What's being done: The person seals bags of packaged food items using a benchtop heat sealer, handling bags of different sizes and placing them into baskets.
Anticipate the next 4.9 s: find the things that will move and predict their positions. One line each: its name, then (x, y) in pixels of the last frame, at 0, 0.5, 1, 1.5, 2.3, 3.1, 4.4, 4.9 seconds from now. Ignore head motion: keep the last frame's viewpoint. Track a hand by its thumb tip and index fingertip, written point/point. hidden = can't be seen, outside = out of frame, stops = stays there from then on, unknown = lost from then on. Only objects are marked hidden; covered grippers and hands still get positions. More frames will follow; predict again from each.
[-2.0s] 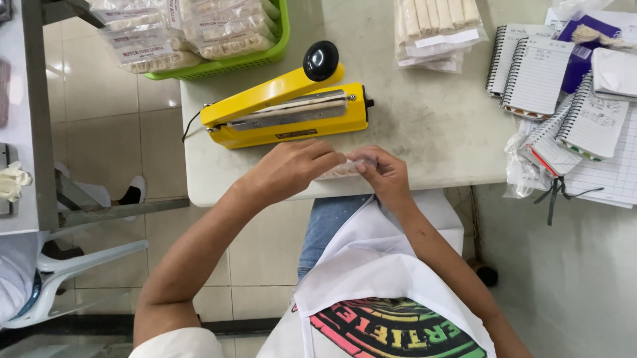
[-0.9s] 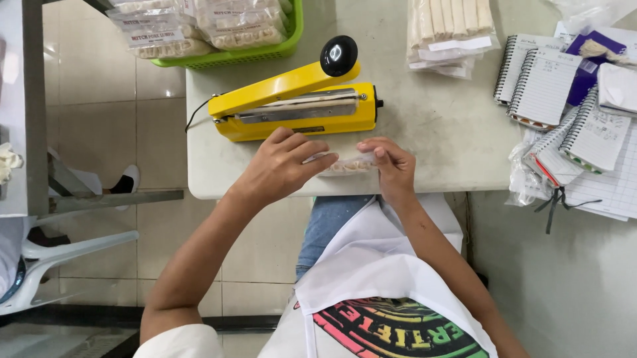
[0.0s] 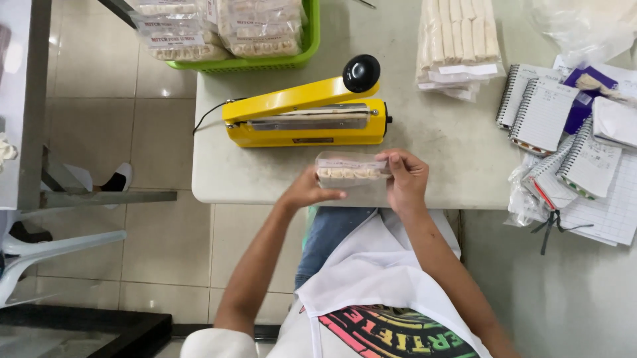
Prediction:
labelled bag of spring rolls: (351, 171) (323, 166) (319, 167) (321, 168) (320, 165) (540, 33) (459, 38) (459, 38)
left hand: (348, 198)/(349, 166) (312, 147)/(315, 150) (310, 144)/(313, 147) (312, 147)/(314, 150) (309, 160)/(314, 153) (333, 169)/(336, 163) (333, 163)/(334, 160) (334, 160)/(334, 157)
right hand: (393, 153)/(383, 159) (353, 101)/(369, 93) (357, 88)/(371, 99) (364, 91)/(373, 102) (370, 80)/(374, 71) (616, 17)/(624, 24) outside unknown

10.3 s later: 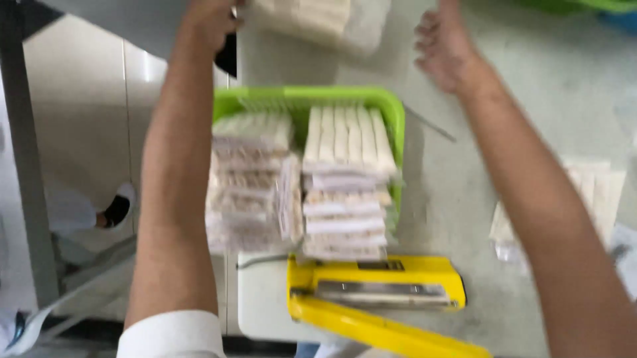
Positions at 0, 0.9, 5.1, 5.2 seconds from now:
stack of unsealed spring roll bags: (314, 18) (377, 16) (499, 317) (499, 317)
left hand: (244, 7)/outside outside outside outside
right hand: outside/(424, 14) (434, 17)/(431, 25) unknown

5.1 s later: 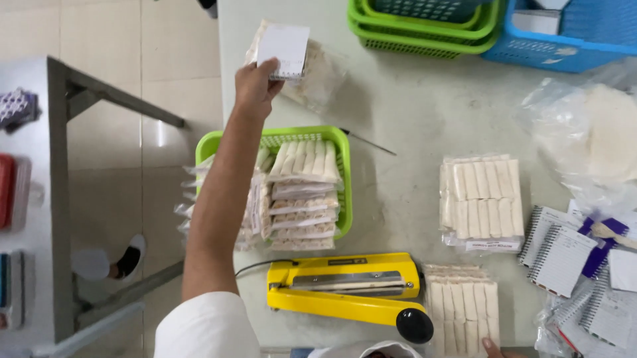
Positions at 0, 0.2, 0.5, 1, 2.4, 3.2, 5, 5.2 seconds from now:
stack of unsealed spring roll bags: (311, 75) (311, 75) (311, 75) (311, 75) (311, 75) (311, 75) (311, 75) (293, 64)
small white lined notepad: (283, 52) (256, 51) (184, 143) (258, 314) (258, 270) (190, 289) hidden (580, 273)
bunch of white paper labels: hidden (280, 83) (280, 83) (280, 83) hidden (274, 320) (261, 307) (261, 307)
left hand: (275, 62)/(273, 62) (242, 77)/(244, 77) (167, 187)/(167, 163) (252, 327)/(251, 315) (269, 314)/(227, 311) outside/(178, 338) (244, 64)/(236, 50) (259, 32)/(253, 41)

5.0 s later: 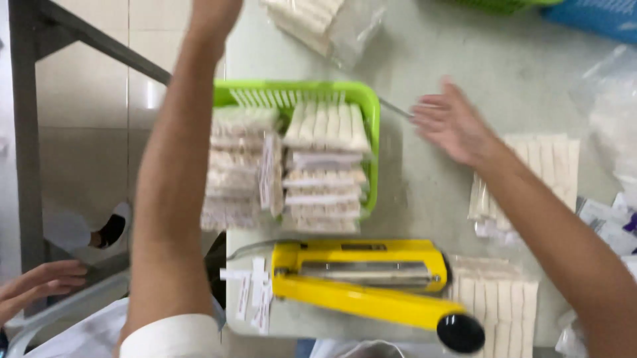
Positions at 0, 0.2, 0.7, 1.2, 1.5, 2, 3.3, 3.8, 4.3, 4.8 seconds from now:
stack of unsealed spring roll bags: (496, 308) (496, 308) (496, 308) (496, 308) (496, 308) (496, 308) (496, 308) (489, 269) (485, 266) (485, 266)
stack of unsealed spring roll bags: (320, 22) outside outside outside (592, 166) outside (554, 290) (559, 285) (556, 278) (556, 278)
left hand: outside outside outside outside (506, 94)/(586, 119) outside (629, 288)/(631, 240) (488, 280)/(468, 250) (534, 267)/(537, 229) (542, 271)/(540, 230)
right hand: (451, 85)/(426, 97) (385, 34)/(371, 56) (360, 8)/(365, 18) outside outside outside (531, 333)/(522, 343) (615, 286)/(581, 263) (543, 273)/(558, 243) (551, 275)/(562, 239)

